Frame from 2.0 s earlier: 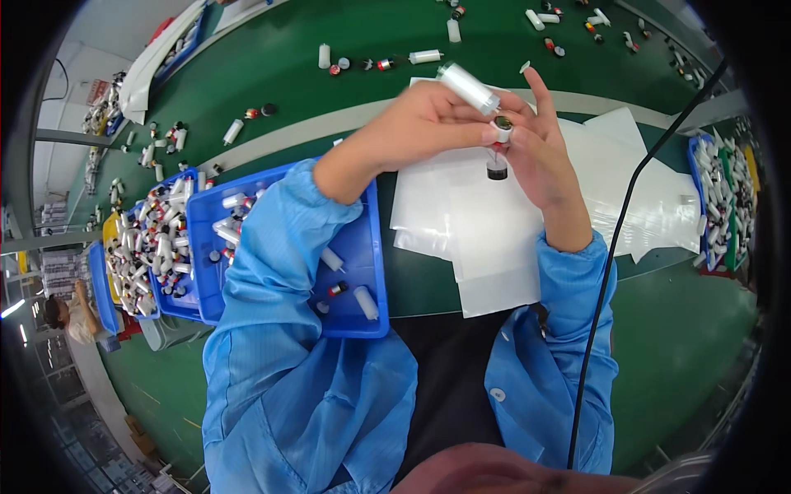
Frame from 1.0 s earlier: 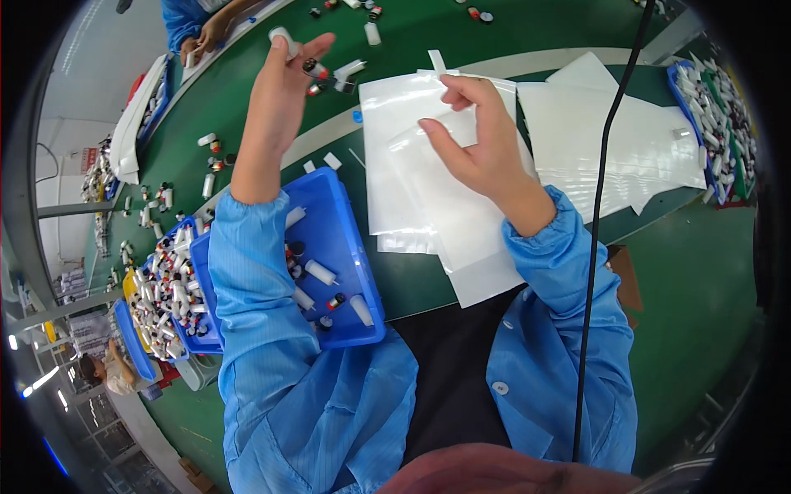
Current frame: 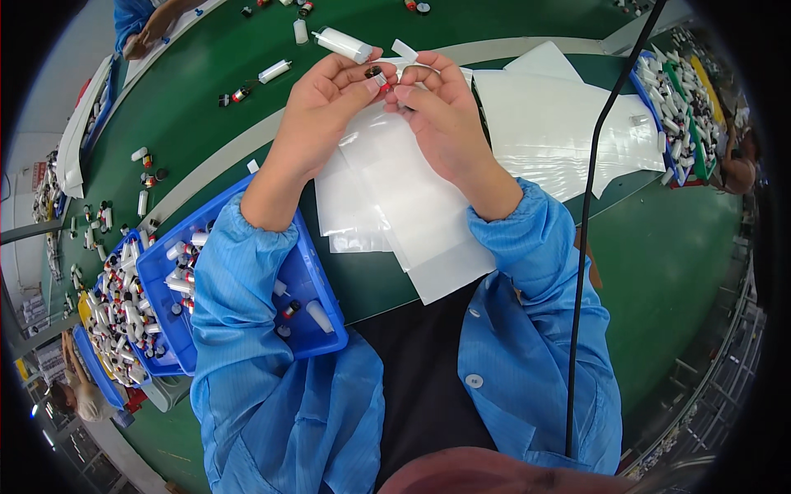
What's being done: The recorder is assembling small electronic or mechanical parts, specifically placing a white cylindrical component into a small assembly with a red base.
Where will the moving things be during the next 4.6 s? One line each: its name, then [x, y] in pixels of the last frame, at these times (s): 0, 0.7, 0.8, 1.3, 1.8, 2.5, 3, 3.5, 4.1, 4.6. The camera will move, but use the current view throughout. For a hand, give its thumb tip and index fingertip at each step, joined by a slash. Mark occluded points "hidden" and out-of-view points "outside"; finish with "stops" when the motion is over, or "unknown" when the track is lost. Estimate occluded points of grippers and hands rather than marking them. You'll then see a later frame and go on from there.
white cylinder assembly with red base: [345, 46] [354, 54] [356, 56] [352, 64] [245, 52] hidden hidden hidden hidden hidden
white cylinder assembly with red base: [274, 72] [274, 72] [274, 72] [274, 72] [274, 72] [207, 69] [366, 84] [368, 75] [356, 39] [364, 34]
white tape strip: [404, 51] [385, 89] [386, 89] [392, 88] hidden hidden hidden hidden hidden hidden
left hand: [375, 77]/[381, 49] [373, 84]/[382, 57] [374, 86]/[384, 58] [382, 89]/[385, 61] [233, 79]/[226, 62] [213, 77]/[218, 88] [348, 66]/[358, 95] [350, 72]/[365, 99] [336, 49]/[385, 60] [384, 82]/[386, 47]
right hand: [409, 84]/[418, 54] [404, 87]/[399, 87] [402, 86]/[398, 85] [401, 88]/[402, 79] [396, 132]/[385, 116] [396, 153]/[384, 140] [395, 153]/[385, 141] [403, 153]/[393, 145] [392, 115]/[405, 65] [399, 110]/[411, 66]

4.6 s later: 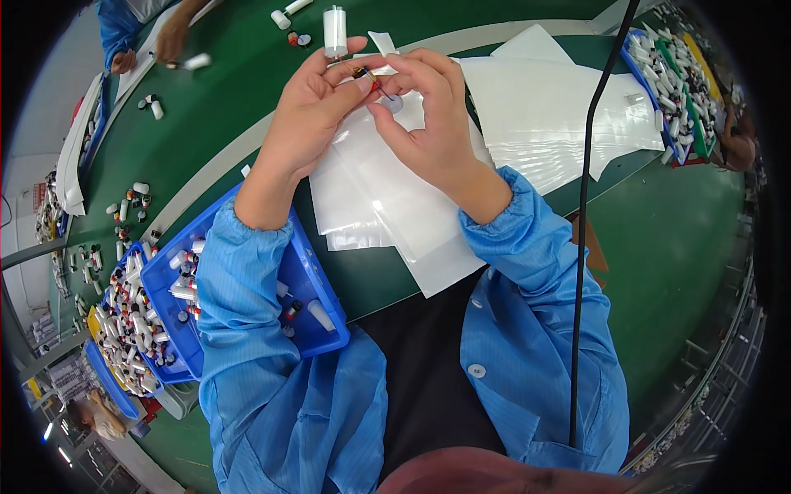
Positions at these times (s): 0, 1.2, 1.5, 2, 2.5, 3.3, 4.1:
white cylinder assembly with red base: [335, 35] [318, 82] [322, 86] [336, 97] [331, 91] [329, 89] [305, 100]
white tape strip: [382, 42] [403, 44] [389, 57] [379, 87] [383, 75] [385, 72] hidden
white tape strip: hidden [426, 22] [416, 25] [404, 36] [425, 35] [407, 34] [402, 27]
left hand: [366, 79]/[365, 43] [369, 76]/[366, 44] [366, 77]/[364, 47] [374, 91]/[379, 57] [371, 78]/[367, 51] [371, 77]/[366, 50] [380, 88]/[381, 47]
right hand: [383, 105]/[389, 61] [392, 97]/[427, 37] [392, 93]/[422, 38] [398, 81]/[419, 39] [406, 83]/[437, 45] [396, 94]/[421, 45] [395, 81]/[418, 35]

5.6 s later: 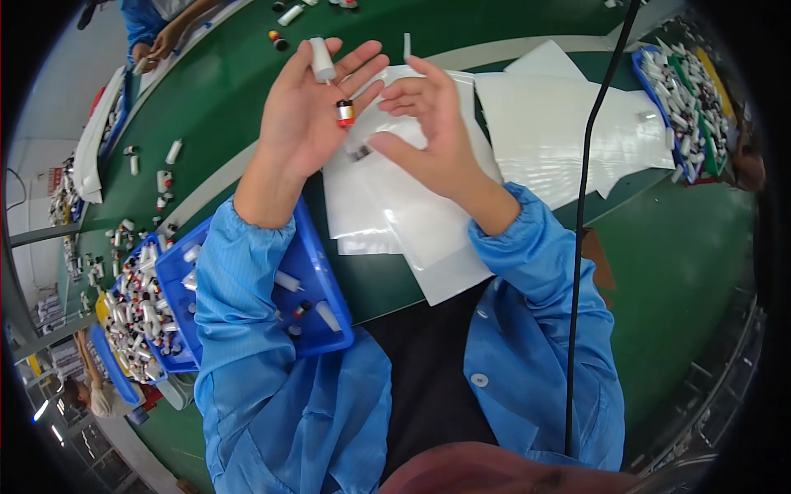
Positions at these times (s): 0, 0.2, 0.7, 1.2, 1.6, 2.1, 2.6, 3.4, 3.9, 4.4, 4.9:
white cylinder assembly with red base: [321, 61] [350, 61] [349, 41] [360, 49] [374, 60] [383, 65] [363, 86] [148, 184] stops
white cylinder assembly with red base: [290, 15] [290, 15] [290, 15] [290, 15] [290, 15] [290, 15] [290, 15] [290, 15] [233, 32] [354, 84] [363, 96]
white tape strip: [407, 44] [405, 50] [421, 44] [416, 78] [397, 94] [398, 94] [400, 98] hidden hidden hidden hidden
left hand: [296, 41]/[333, 42] [335, 49]/[378, 48] [393, 85]/[392, 56] [392, 96]/[393, 55] [396, 105]/[398, 67] [397, 102]/[401, 69] [391, 96]/[402, 62] [228, 63]/[213, 63] [229, 35]/[257, 53] [341, 71]/[366, 104] [357, 82]/[379, 116]
right hand: [372, 139]/[410, 64] [381, 127]/[408, 68] [400, 105]/[428, 61] [433, 88]/[436, 71] [419, 94]/[415, 85] [410, 96]/[412, 91] [416, 85]/[410, 83] [421, 156]/[411, 143] [423, 154]/[414, 141] [424, 147]/[413, 134] [430, 138]/[427, 127]

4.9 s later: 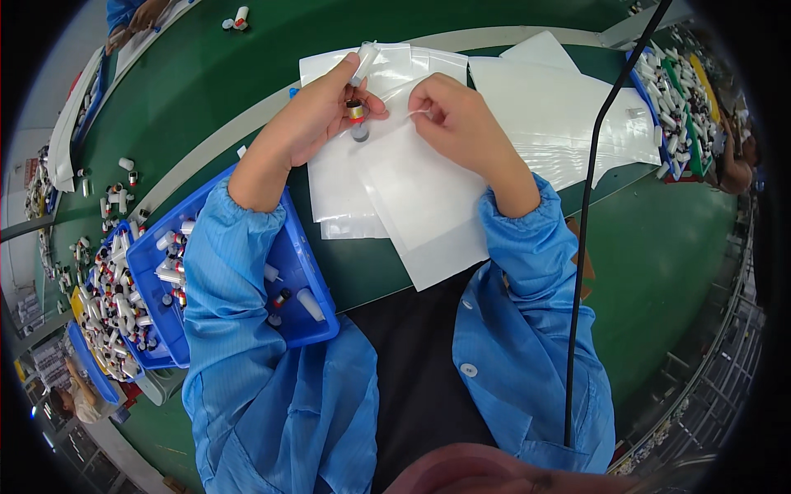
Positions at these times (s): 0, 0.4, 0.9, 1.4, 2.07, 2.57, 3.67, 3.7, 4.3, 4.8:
white cylinder assembly with red base: [363, 64] [305, 38] [306, 26] [315, 28] [335, 57] [348, 66] hidden hidden [123, 171] [123, 171]
white cylinder assembly with red base: [241, 16] [241, 16] [241, 16] [241, 16] [241, 16] [241, 16] [241, 16] [241, 16] [247, 6] [364, 25]
white tape strip: [418, 112] [403, 54] [390, 37] [389, 51] [373, 81] [376, 83] hidden hidden hidden hidden
white tape strip: hidden hidden [433, 2] [402, 17] [392, 21] [398, 32] [375, 40] [375, 43] [408, 21] [388, 28]
left hand: [349, 55]/[370, 91] [303, 35]/[341, 55] [333, 57]/[339, 41] [356, 65]/[354, 42] [373, 86]/[380, 48] [383, 90]/[386, 53] [165, 97]/[149, 91] [173, 80]/[158, 79] outside/[261, 20] [347, 34]/[384, 42]
right hand: [422, 117]/[420, 105] [418, 59]/[421, 48] [375, 92]/[426, 19] [382, 95]/[401, 36] [393, 76]/[407, 31] [390, 80]/[410, 40] [380, 82]/[389, 53] [382, 81]/[391, 55] [379, 93]/[418, 36] [387, 86]/[407, 40]

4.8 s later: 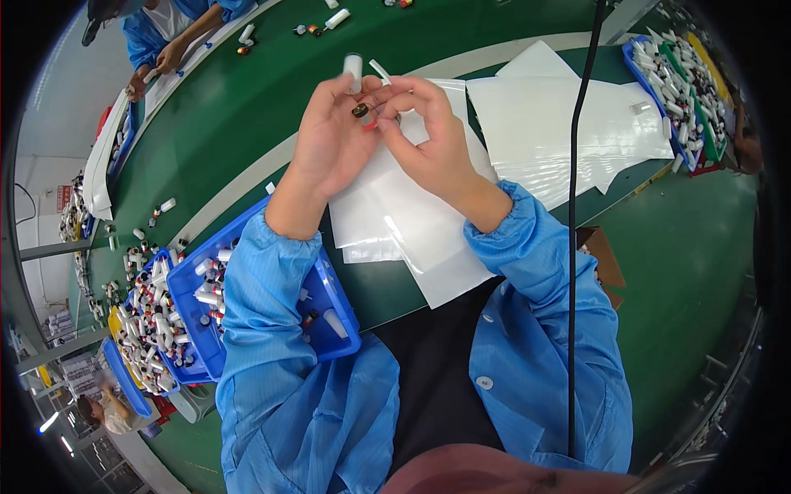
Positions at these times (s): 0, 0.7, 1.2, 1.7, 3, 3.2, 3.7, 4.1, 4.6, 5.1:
white cylinder assembly with red base: [353, 74] [321, 96] [341, 108] [346, 115] [189, 165] stops
white cylinder assembly with red base: [336, 19] [336, 19] [336, 19] [336, 19] [336, 19] [270, 48] [389, 78] [392, 97] [404, 120] [400, 115]
white tape strip: [379, 70] [386, 69] [382, 114] [389, 111] hidden hidden hidden hidden hidden hidden
left hand: [346, 80]/[379, 83] [373, 104]/[374, 71] [382, 119]/[389, 78] [383, 116]/[384, 81] [259, 83]/[255, 69] [286, 55]/[276, 49] [362, 79]/[383, 95] [358, 81]/[370, 139] [389, 110]/[388, 146] [381, 100]/[384, 140]
right hand: [388, 123]/[397, 80] [391, 115]/[401, 80] [398, 110]/[397, 105] [398, 107]/[397, 102] [435, 148]/[420, 129] [435, 147]/[418, 128] [432, 147]/[422, 127] [434, 146]/[428, 133] [440, 146]/[429, 136] [451, 116]/[456, 101]

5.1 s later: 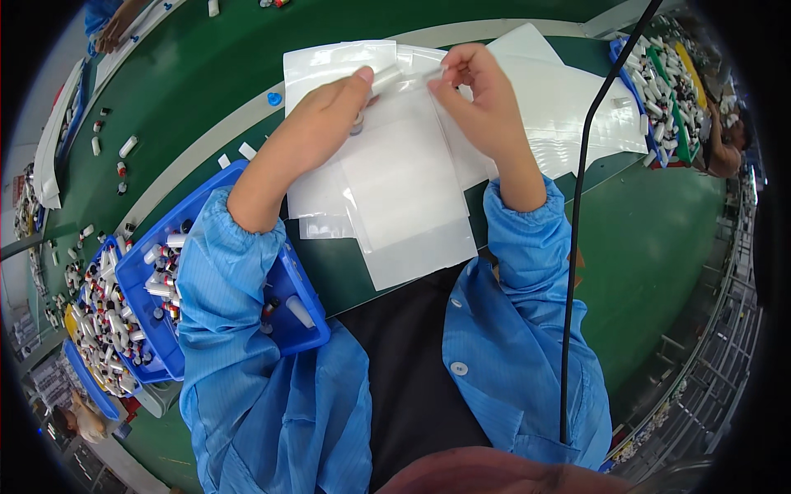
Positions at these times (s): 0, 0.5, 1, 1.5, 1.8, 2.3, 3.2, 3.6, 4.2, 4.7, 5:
white cylinder assembly with red base: [384, 79] [268, 38] [287, 23] [285, 30] [307, 37] [317, 56] [315, 73] [141, 97] [117, 144] stops
white cylinder assembly with red base: hidden hidden hidden hidden hidden hidden [199, 21] [199, 21] outside [328, 4] outside
white tape strip: [433, 75] [423, 34] [382, 13] [377, 49] [375, 50] [363, 70] [386, 80] hidden hidden hidden hidden
white tape strip: hidden [395, 9] outside outside hidden hidden outside [351, 37] [347, 32] [361, 15] [354, 19]
left hand: [358, 63]/[355, 107] [269, 37]/[315, 37] [331, 53]/[335, 22] [334, 52]/[332, 20] [347, 61]/[351, 25] [357, 76]/[364, 37] [373, 82]/[384, 40] [159, 106]/[145, 96] [205, 1]/[216, 14] [308, 22]/[350, 24] [340, 57]/[348, 27]
right hand: [433, 86]/[442, 71] [369, 67]/[398, 18] [369, 69]/[416, 5] [377, 66]/[413, 6] [393, 51]/outside [384, 61]/[394, 8] [389, 71]/[387, 4] [368, 51]/[371, 41] [360, 77]/[366, 50] [348, 84]/[369, 33] [354, 82]/[366, 33]

